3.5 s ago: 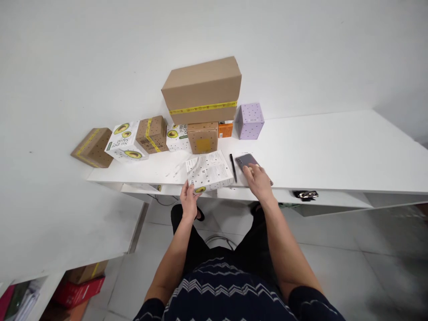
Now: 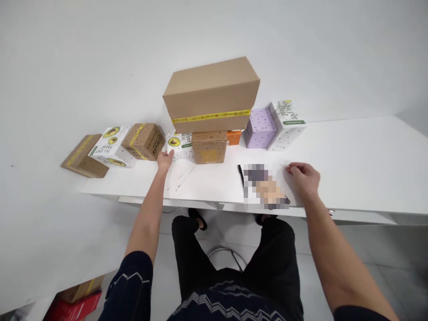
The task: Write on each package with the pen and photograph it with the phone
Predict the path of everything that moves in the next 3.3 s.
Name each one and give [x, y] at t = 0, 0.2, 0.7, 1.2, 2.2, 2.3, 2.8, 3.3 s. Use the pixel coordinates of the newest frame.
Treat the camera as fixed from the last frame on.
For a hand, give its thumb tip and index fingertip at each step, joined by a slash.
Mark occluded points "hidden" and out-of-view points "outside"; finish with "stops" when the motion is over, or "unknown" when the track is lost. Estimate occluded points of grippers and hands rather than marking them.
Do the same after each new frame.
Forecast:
white avocado Super Meal box: [179, 144] [179, 145] [182, 147] [179, 169] [198, 191] [199, 192] [201, 192] [206, 188]
left hand: [172, 150]/[168, 154] [171, 151]/[167, 156] [174, 159]/[171, 161] [179, 187]/[178, 190] [181, 206]/[181, 201] [181, 205]/[182, 200] [169, 206]/[175, 197] [186, 208]/[190, 201]
right hand: [290, 169]/[291, 165] [290, 168]/[291, 165] [291, 169]/[291, 165] [292, 169]/[292, 166] [211, 218]/[222, 193] [211, 217]/[222, 192] [222, 208]/[228, 184] [223, 206]/[226, 184]

